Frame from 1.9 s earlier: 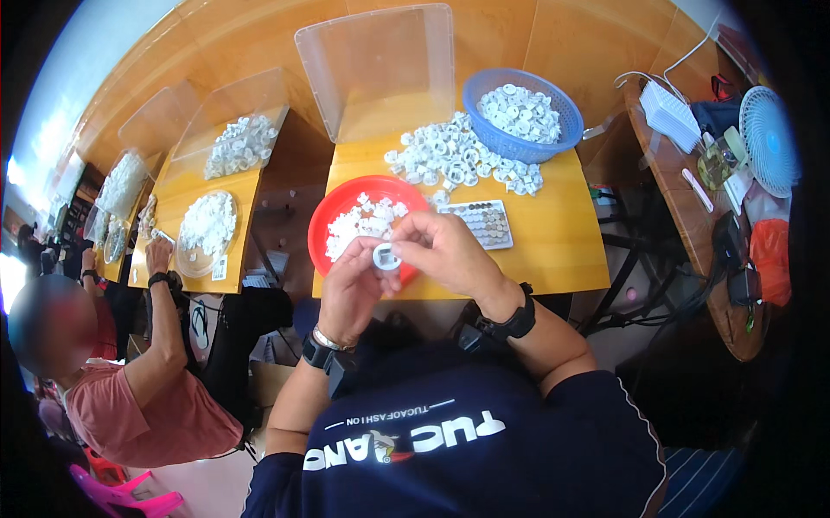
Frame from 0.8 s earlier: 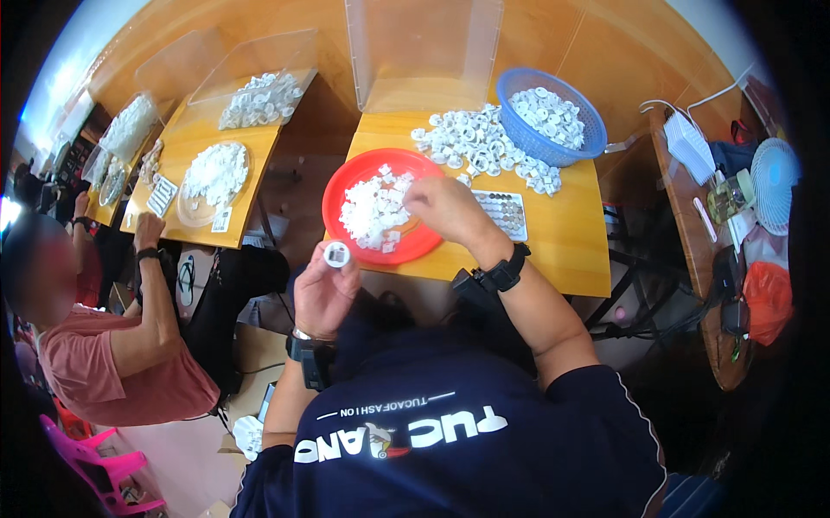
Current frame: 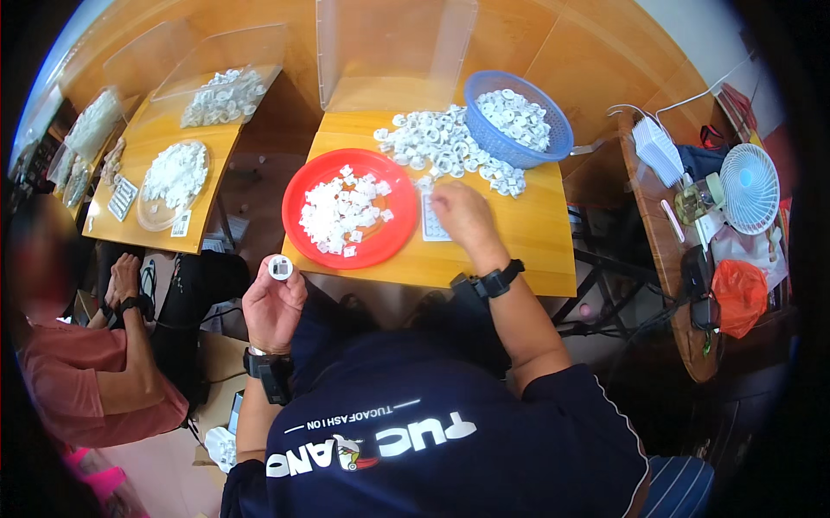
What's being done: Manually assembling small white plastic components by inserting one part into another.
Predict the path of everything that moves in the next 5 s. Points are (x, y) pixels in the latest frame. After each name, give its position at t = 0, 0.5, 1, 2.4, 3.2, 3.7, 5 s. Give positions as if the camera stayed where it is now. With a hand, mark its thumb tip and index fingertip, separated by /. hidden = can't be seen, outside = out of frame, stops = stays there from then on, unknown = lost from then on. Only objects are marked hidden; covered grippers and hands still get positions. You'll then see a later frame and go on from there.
round white plastic housing: (280, 268) (312, 256) (312, 261) (360, 269) (368, 274) (373, 277) (355, 279)
left hand: (266, 271)/(278, 261) (290, 252)/(306, 243) (294, 266)/(309, 254) (342, 261)/(358, 257) (358, 266)/(367, 267) (362, 269)/(371, 268) (335, 273)/(349, 273)
right hand: (433, 204)/(432, 204) (433, 201)/(436, 202) (447, 188)/(447, 190) (383, 264)/(383, 258) (384, 273)/(381, 271) (385, 272)/(380, 263) (435, 188)/(437, 187)

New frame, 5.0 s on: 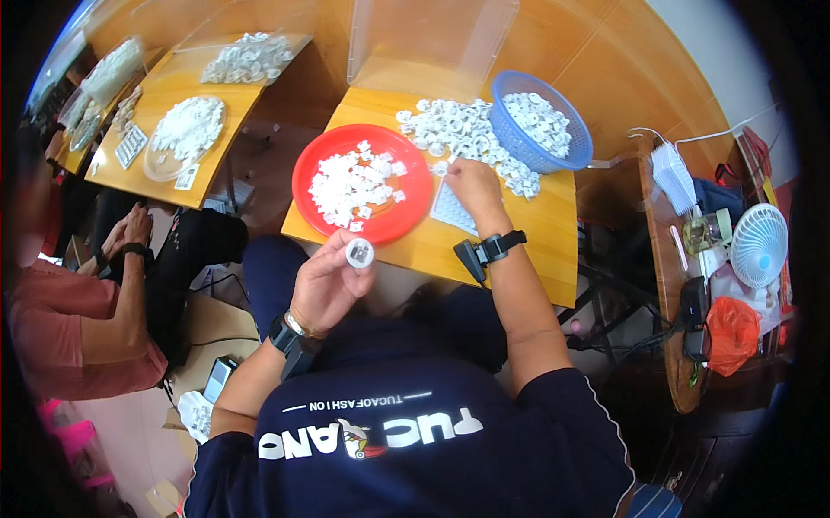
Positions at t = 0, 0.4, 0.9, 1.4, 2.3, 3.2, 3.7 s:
left hand: (340, 245)/(354, 247) (338, 246)/(354, 246) (343, 248)/(362, 249) (351, 251)/(367, 249) (361, 245)/(369, 244) (363, 252)/(374, 253) (360, 249)/(370, 251)
right hand: (450, 177)/(451, 177) (456, 176)/(454, 175) (382, 248)/(373, 240) (387, 246)/(387, 242) (384, 252)/(388, 249) stops

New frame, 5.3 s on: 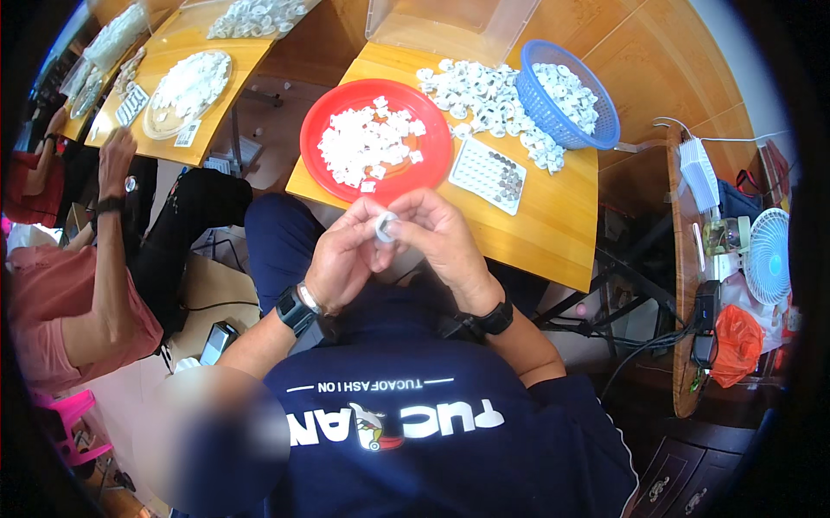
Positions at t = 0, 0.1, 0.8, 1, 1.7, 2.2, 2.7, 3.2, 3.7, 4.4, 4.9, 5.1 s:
round white plastic housing: (385, 228) (385, 228) (385, 227) (384, 229) (377, 227) (378, 228) (382, 231) (375, 232) (350, 213) (351, 215) (366, 232) (364, 233)
small white plastic cover: hidden hidden hidden hidden hidden hidden hidden hidden (378, 172) (381, 188) (384, 215) (388, 210)
left hand: (375, 216)/(385, 219) (375, 216)/(384, 219) (374, 214)/(384, 218) (375, 218)/(382, 222) (366, 215)/(377, 219) (366, 218)/(378, 222) (370, 218)/(381, 224) (367, 222)/(375, 227) (335, 205)/(347, 205) (332, 206)/(347, 206) (347, 221)/(367, 222) (345, 223)/(364, 224)
right hand: (392, 223)/(391, 212) (392, 222)/(392, 213) (390, 223)/(388, 211) (386, 225)/(387, 212) (377, 215)/(375, 219) (375, 224)/(377, 216) (386, 225)/(386, 212) (378, 227)/(378, 216) (384, 177)/(388, 171) (387, 188)/(383, 186) (393, 217)/(387, 206) (396, 213)/(387, 197)

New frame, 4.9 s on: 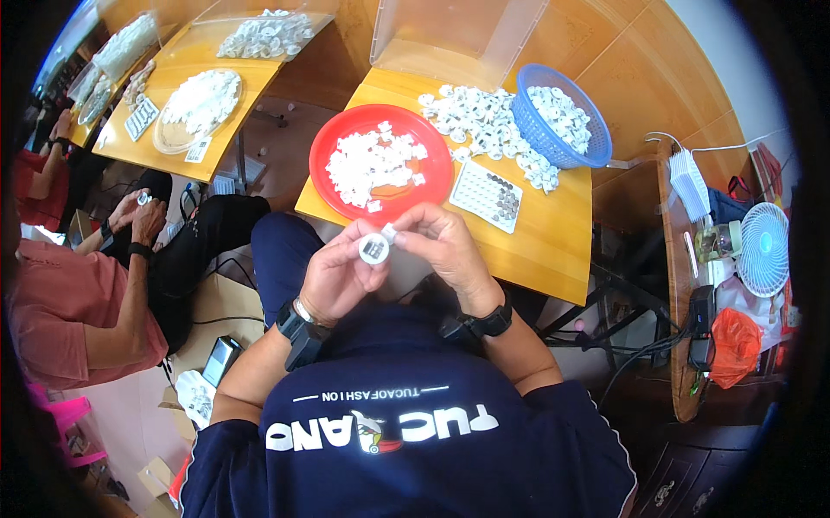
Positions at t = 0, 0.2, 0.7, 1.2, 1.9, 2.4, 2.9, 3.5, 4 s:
round white plastic housing: (373, 249) (371, 250) (384, 261) (379, 253) (377, 241) (378, 243) (387, 239) stops
left hand: (356, 238)/(374, 239) (353, 240)/(371, 242) (369, 243)/(388, 249) (364, 240)/(381, 241) (359, 233)/(376, 231) (364, 233)/(378, 231) (373, 230)/(388, 228) (381, 246)/(392, 237) (380, 240)/(386, 232)

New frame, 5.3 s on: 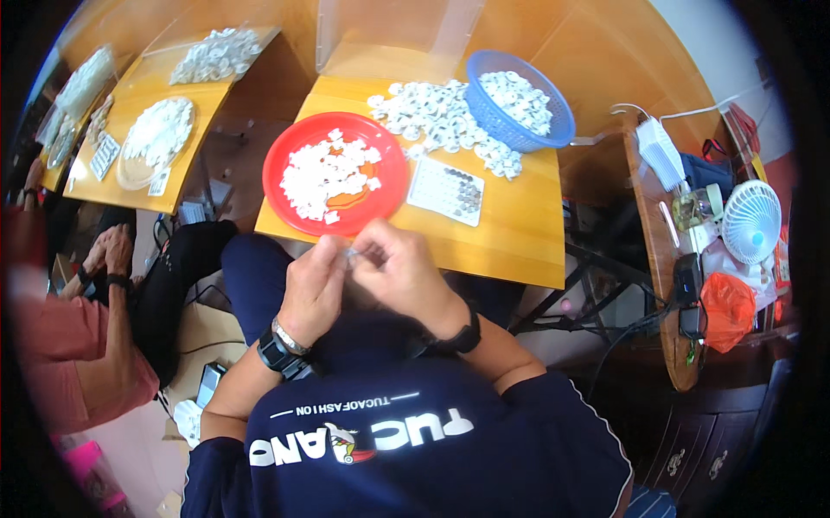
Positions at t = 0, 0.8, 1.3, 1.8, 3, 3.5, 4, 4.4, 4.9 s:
round white plastic housing: (350, 256) (363, 243) hidden hidden hidden hidden hidden hidden hidden
round white plastic housing: hidden hidden hidden hidden (356, 251) (357, 259) (331, 236) (344, 254) (324, 254)
left hand: (340, 259)/(346, 248) (342, 262)/(349, 240) (339, 260)/(347, 242) (338, 266)/(347, 249) (341, 263)/(361, 230) (349, 276)/(365, 244) (322, 247)/(332, 224) (327, 251)/(343, 246) (308, 248)/(324, 246)
right hand: (354, 258)/(363, 251) (372, 244)/(368, 229) (500, 134)/(500, 131) (468, 144)/(467, 140) (369, 243)/(349, 245) (366, 244)/(346, 248) (365, 238)/(355, 242) (353, 248)/(353, 248) (356, 224)/(356, 225)

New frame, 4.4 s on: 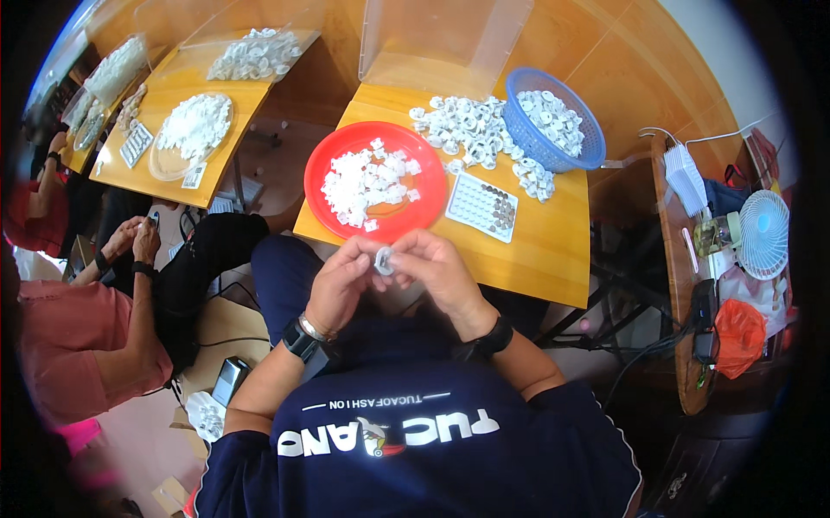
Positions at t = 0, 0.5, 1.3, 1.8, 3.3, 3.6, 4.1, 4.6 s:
round white plastic housing: (384, 260) (363, 260) (332, 257) (343, 256) (392, 263) (391, 268) (384, 259) (367, 255)
left hand: (368, 257)/(382, 253) (348, 252)/(363, 251) (316, 250)/(332, 248) (323, 244)/(341, 249) (381, 253)/(387, 255) (381, 256)/(388, 258) (368, 250)/(380, 251) (352, 251)/(366, 249)
right hand: (392, 256)/(392, 255) (397, 232)/(396, 233) (493, 189)/(494, 189) (494, 184)/(497, 183) (410, 260)/(409, 258) (404, 269)/(400, 265) (397, 278)/(396, 262) (505, 190)/(505, 188)

